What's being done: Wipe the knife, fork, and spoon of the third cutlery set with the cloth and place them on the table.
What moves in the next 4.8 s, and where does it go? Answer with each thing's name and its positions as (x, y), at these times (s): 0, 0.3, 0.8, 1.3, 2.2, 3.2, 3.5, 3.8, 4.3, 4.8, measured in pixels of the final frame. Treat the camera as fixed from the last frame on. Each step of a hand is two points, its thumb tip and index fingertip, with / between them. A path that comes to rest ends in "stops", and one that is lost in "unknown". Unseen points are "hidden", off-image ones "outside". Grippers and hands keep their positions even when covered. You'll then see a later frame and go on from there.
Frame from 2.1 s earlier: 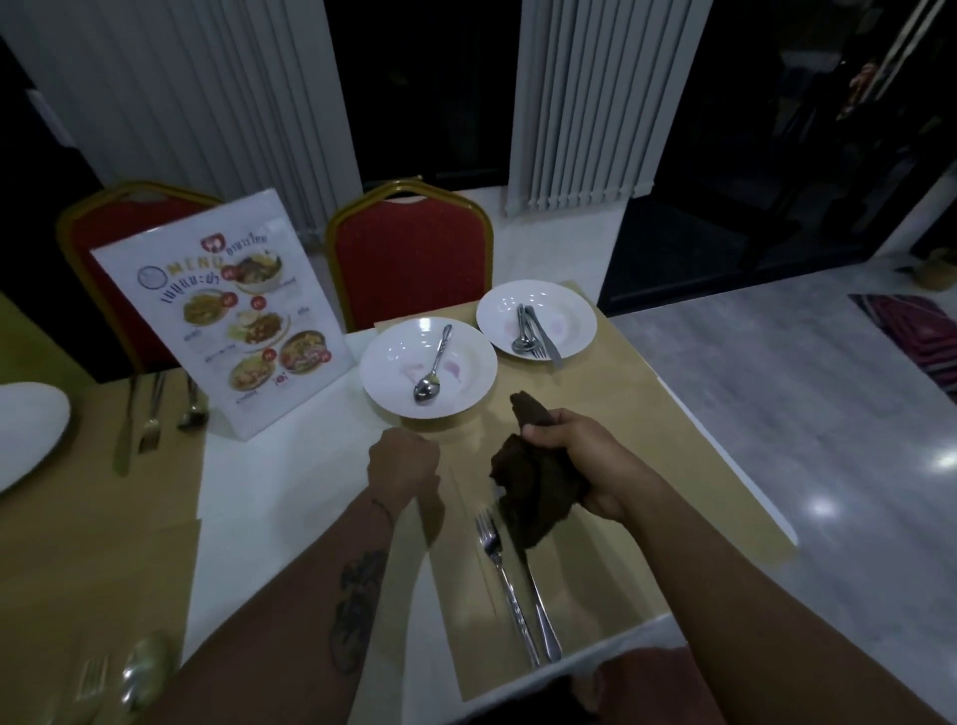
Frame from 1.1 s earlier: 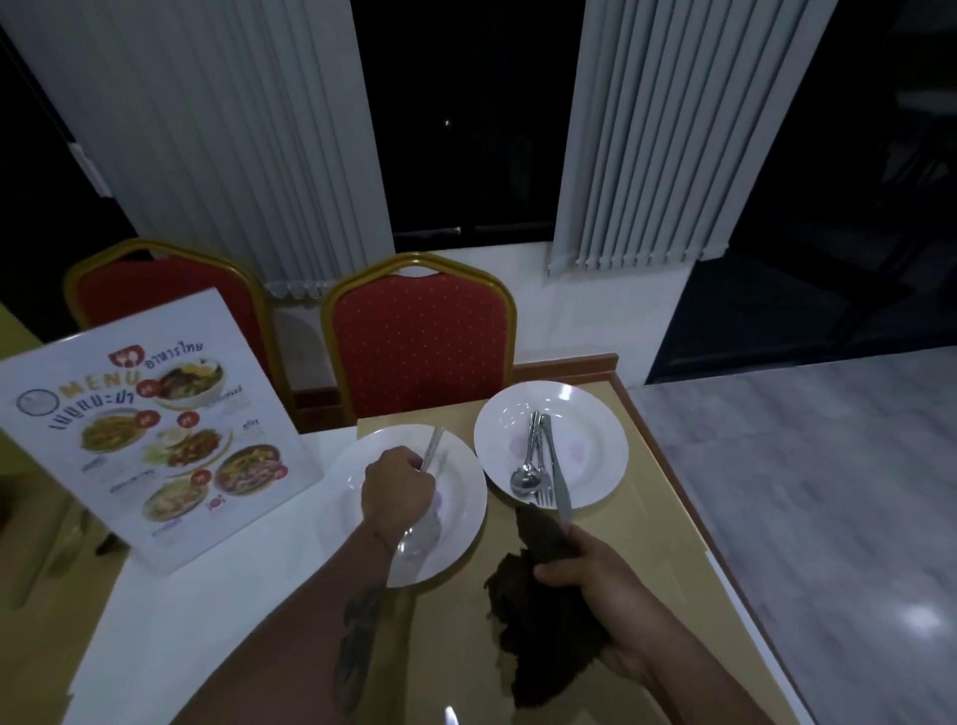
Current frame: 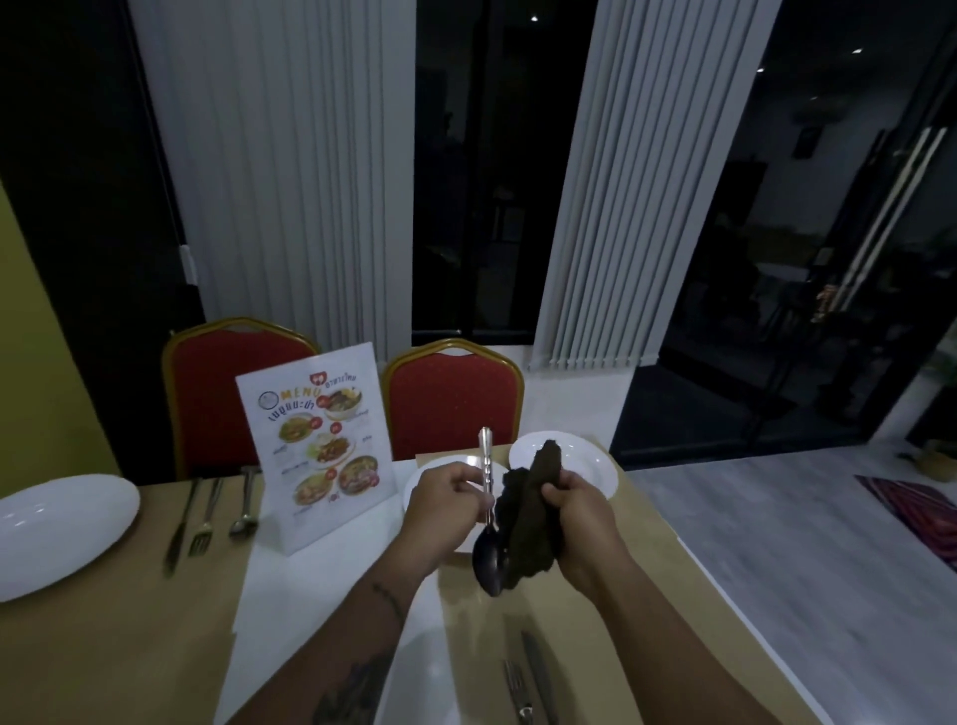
dark brown cloth: (529, 516) (493, 556) (542, 544) (524, 544) (515, 542) (511, 617) (487, 582) (565, 696) (603, 708) (583, 703)
metal spoon: (487, 516) (474, 485) (494, 503) (498, 565) (490, 579) (462, 527) (467, 541) (443, 605) (488, 723) outside
left hand: (490, 503)/(494, 487) (470, 490)/(477, 481) (453, 503)/(457, 491) (492, 590)/(494, 580) (496, 607)/(491, 600) (436, 511)/(434, 494) (439, 533)/(445, 512) (414, 587)/(411, 571) (471, 655)/(466, 674) (477, 663)/(461, 697)
right hand: (549, 499)/(533, 477) (501, 535)/(483, 519) (550, 521)/(550, 501) (532, 531)/(543, 515) (510, 521)/(517, 506) (504, 574)/(490, 573) (487, 579)/(482, 569) (558, 677)/(556, 671) (588, 655)/(583, 651) (568, 654)/(564, 650)

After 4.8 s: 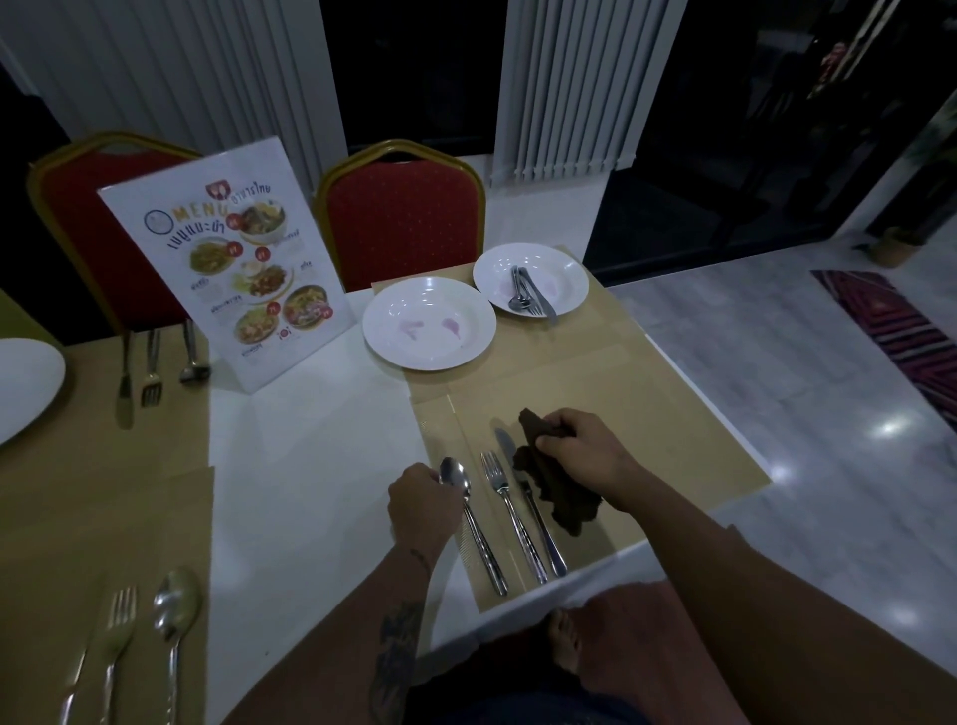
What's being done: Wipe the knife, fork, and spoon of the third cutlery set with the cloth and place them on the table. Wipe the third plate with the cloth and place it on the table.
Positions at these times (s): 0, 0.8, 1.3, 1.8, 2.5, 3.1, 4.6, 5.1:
dark brown cloth: (555, 477) (524, 383) (541, 334) (432, 321) (401, 309) (367, 340) (547, 308) (555, 215)
white round plate: (429, 323) (429, 323) (443, 312) (444, 302) (440, 303) (428, 296) (449, 276) (550, 347)
left hand: (455, 460)/(443, 487) (417, 374)/(420, 380) (432, 350)/(427, 345) (403, 330)/(412, 322) (337, 270)/(405, 270) (292, 247)/(360, 260) (360, 275)/(372, 251) (467, 240)/(505, 269)
right hand: (540, 440)/(536, 439) (526, 365)/(517, 350) (539, 317)/(518, 304) (447, 338)/(426, 337) (437, 338)/(394, 310) (392, 356)/(339, 302) (549, 307)/(551, 277) (514, 275)/(549, 193)

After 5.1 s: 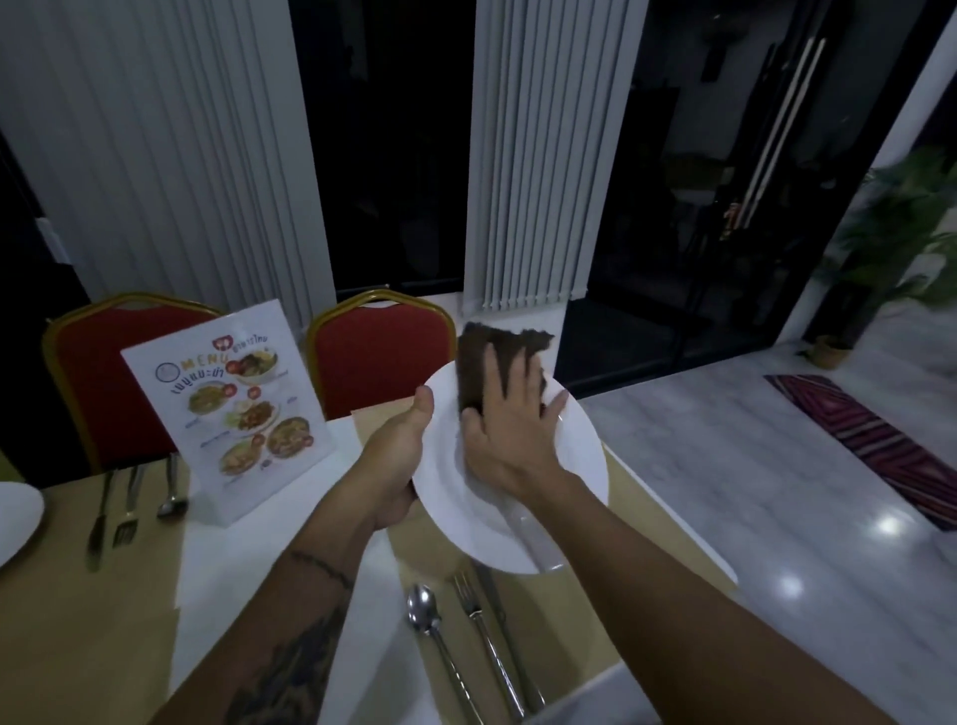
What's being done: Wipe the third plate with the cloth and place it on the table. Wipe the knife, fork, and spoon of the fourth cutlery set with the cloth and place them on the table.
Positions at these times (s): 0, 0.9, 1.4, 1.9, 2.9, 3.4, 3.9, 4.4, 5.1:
dark brown cloth: (498, 359) (644, 507) (663, 470) (616, 457) (616, 435) (565, 433) (543, 394) (489, 453) (505, 451)
white round plate: (508, 465) (555, 518) (581, 565) stops
metal table knife: (505, 414) (505, 414) (505, 414) (505, 414) (511, 412) (557, 399) (518, 454) (465, 395) (447, 398)
left hand: (427, 383)/(461, 402) (510, 480)/(518, 492) (544, 536)/(546, 549) (527, 533)/(534, 526) (534, 423)/(540, 431) (555, 445)/(567, 445) (505, 477)/(518, 491) (433, 409)/(446, 415) (426, 370)/(443, 363)
right hand: (469, 407)/(493, 343) (664, 505)/(631, 489) (679, 461)/(658, 446) (609, 453)/(604, 443) (616, 419)/(594, 424) (561, 431)/(553, 412) (543, 390)/(540, 365) (492, 458)/(482, 435) (504, 455)/(466, 435)

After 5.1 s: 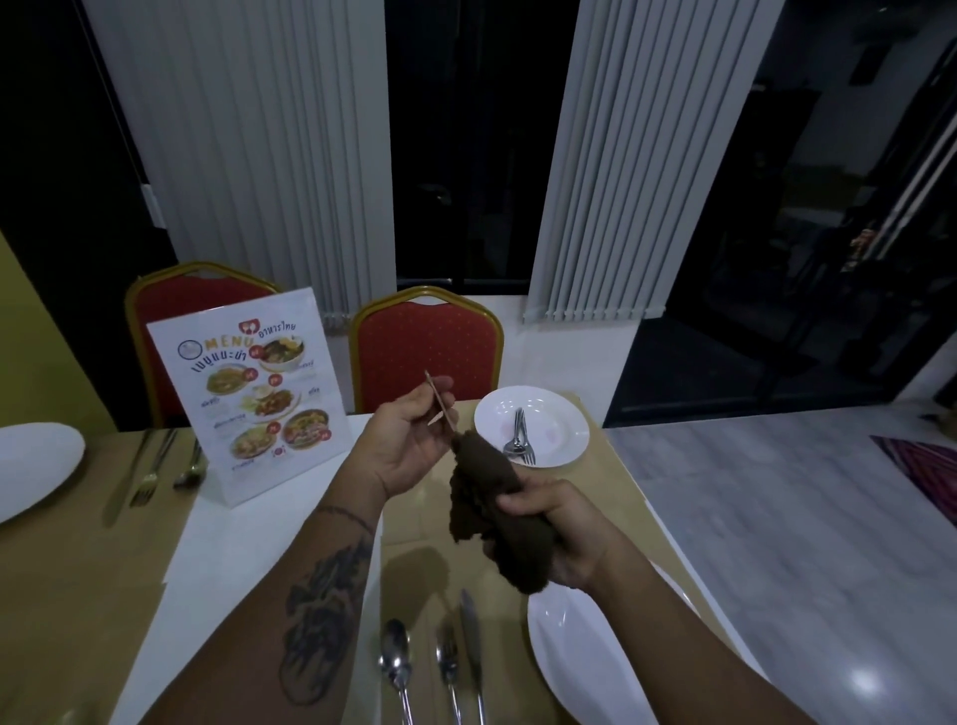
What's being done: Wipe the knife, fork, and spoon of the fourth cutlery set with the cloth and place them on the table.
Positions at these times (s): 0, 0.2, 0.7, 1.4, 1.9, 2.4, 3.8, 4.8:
dark brown cloth: (496, 508) (482, 497) (461, 514) (527, 493) (535, 466) (542, 465) (594, 471) (594, 426)
metal table knife: (452, 426) (448, 426) (410, 436) (448, 454) (446, 445) (453, 433) (447, 427) (447, 427)
left hand: (433, 391)/(452, 387) (439, 396)/(455, 398) (386, 384)/(407, 372) (436, 448)/(444, 443) (441, 444)/(439, 446) (446, 438)/(443, 433) (531, 439)/(537, 433) (524, 449)/(533, 454)
right hand: (492, 515)/(458, 478) (482, 505)/(467, 477) (456, 523)/(425, 487) (530, 495)/(513, 479) (531, 444)/(517, 442) (538, 461)/(525, 439) (604, 460)/(594, 442) (600, 420)/(607, 403)

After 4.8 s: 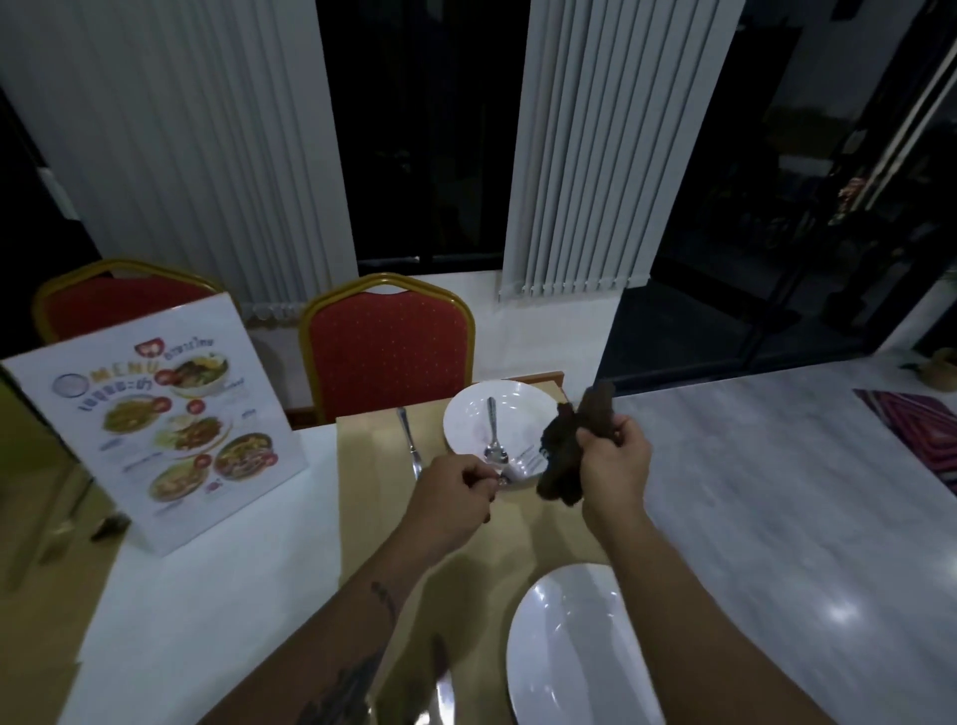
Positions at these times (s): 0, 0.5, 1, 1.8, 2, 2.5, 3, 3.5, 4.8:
dark brown cloth: (571, 444) (468, 514) (458, 520) (520, 492) (466, 482) (461, 400) (470, 434) (485, 459) (574, 443)
metal fork: (505, 474) (446, 584) (439, 475) (417, 396) (465, 449) (406, 491) (381, 480) (387, 446) (387, 451)
metal spoon: (493, 433) (493, 433) (493, 433) (493, 433) (493, 433) (493, 433) (493, 433) (493, 433) (517, 418)
left hand: (489, 478)/(500, 484) (450, 517)/(460, 521) (413, 493)/(429, 478) (348, 421)/(345, 415) (428, 485)/(428, 478) (385, 556)/(384, 556) (392, 498)/(391, 517) (389, 475)/(385, 484) (505, 440)/(488, 443)
right hand: (578, 437)/(585, 416) (467, 508)/(466, 483) (462, 515)/(447, 488) (527, 475)/(521, 451) (467, 471)/(466, 443) (471, 391)/(470, 374) (473, 426)/(468, 411) (488, 457)/(480, 441) (579, 434)/(572, 419)

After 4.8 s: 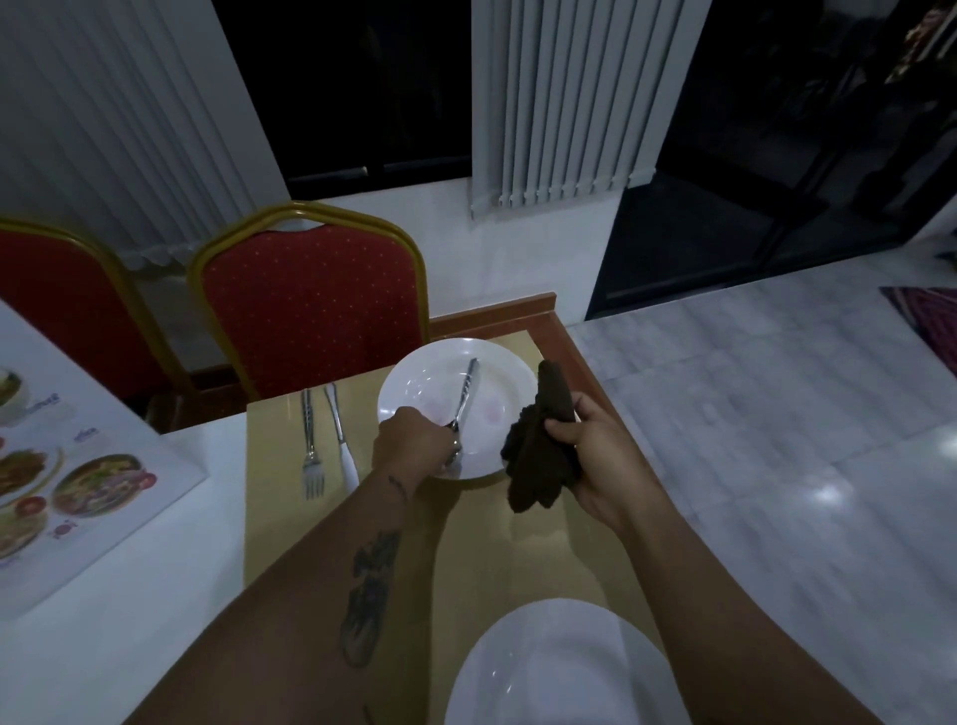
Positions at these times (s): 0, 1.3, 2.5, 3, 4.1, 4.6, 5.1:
dark brown cloth: (540, 442) outside (275, 720) (387, 613) (425, 548) (434, 535) (464, 496)
metal spoon: (459, 414) (253, 519) (194, 614) (217, 555) (255, 463) stops
left hand: (454, 431)/(433, 435) (114, 550)/(151, 570) (238, 659)/(258, 663) (226, 588)/(224, 583) (270, 483)/(253, 493) (276, 478)/(264, 470) (368, 437)/(363, 416)
right hand: (546, 430)/(537, 408) (221, 723)/(172, 711) (293, 675)/(278, 651) (403, 574)/(386, 561) (431, 529)/(416, 514) (439, 517)/(425, 497) (481, 458)/(470, 444)

